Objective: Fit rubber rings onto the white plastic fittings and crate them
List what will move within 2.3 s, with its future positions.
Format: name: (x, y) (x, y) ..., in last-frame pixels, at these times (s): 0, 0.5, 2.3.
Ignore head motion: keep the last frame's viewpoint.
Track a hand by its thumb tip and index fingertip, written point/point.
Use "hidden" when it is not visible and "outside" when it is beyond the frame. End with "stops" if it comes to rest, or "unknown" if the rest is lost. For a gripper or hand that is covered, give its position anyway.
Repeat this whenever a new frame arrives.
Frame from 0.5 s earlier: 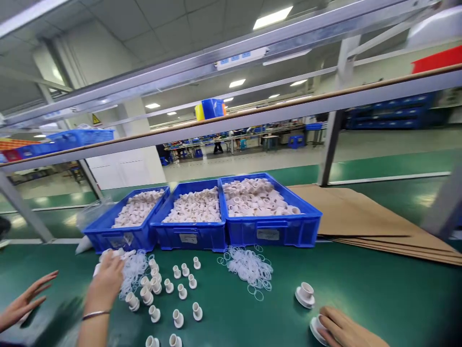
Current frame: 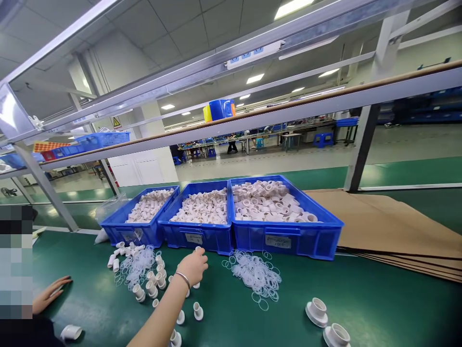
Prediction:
white plastic collar fitting: hidden (239, 287) (279, 322)
left hand: (201, 270)/(199, 268) (217, 269)/(205, 271) (140, 278)/(124, 290)

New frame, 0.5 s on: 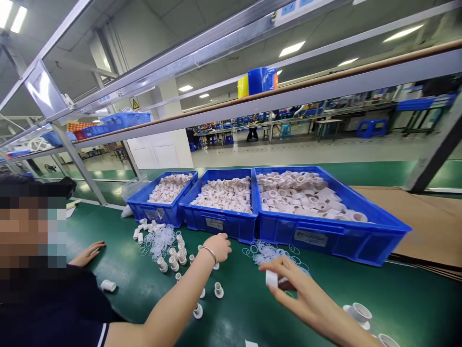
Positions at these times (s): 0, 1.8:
white plastic collar fitting: (272, 279) (323, 323)
left hand: (240, 256)/(228, 256) (163, 253)/(150, 261)
right hand: (271, 281)/(260, 273) (241, 301)/(232, 286)

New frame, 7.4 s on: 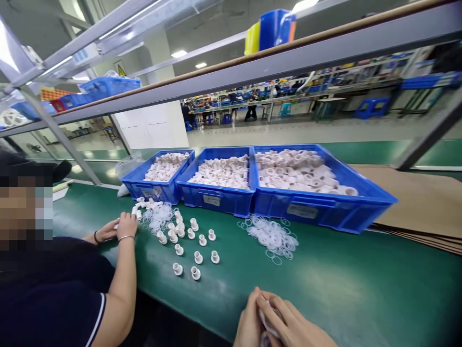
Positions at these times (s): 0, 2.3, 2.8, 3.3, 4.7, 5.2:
white plastic collar fitting: (267, 326) outside hidden hidden hidden hidden
right hand: (271, 329)/(253, 310) outside unknown

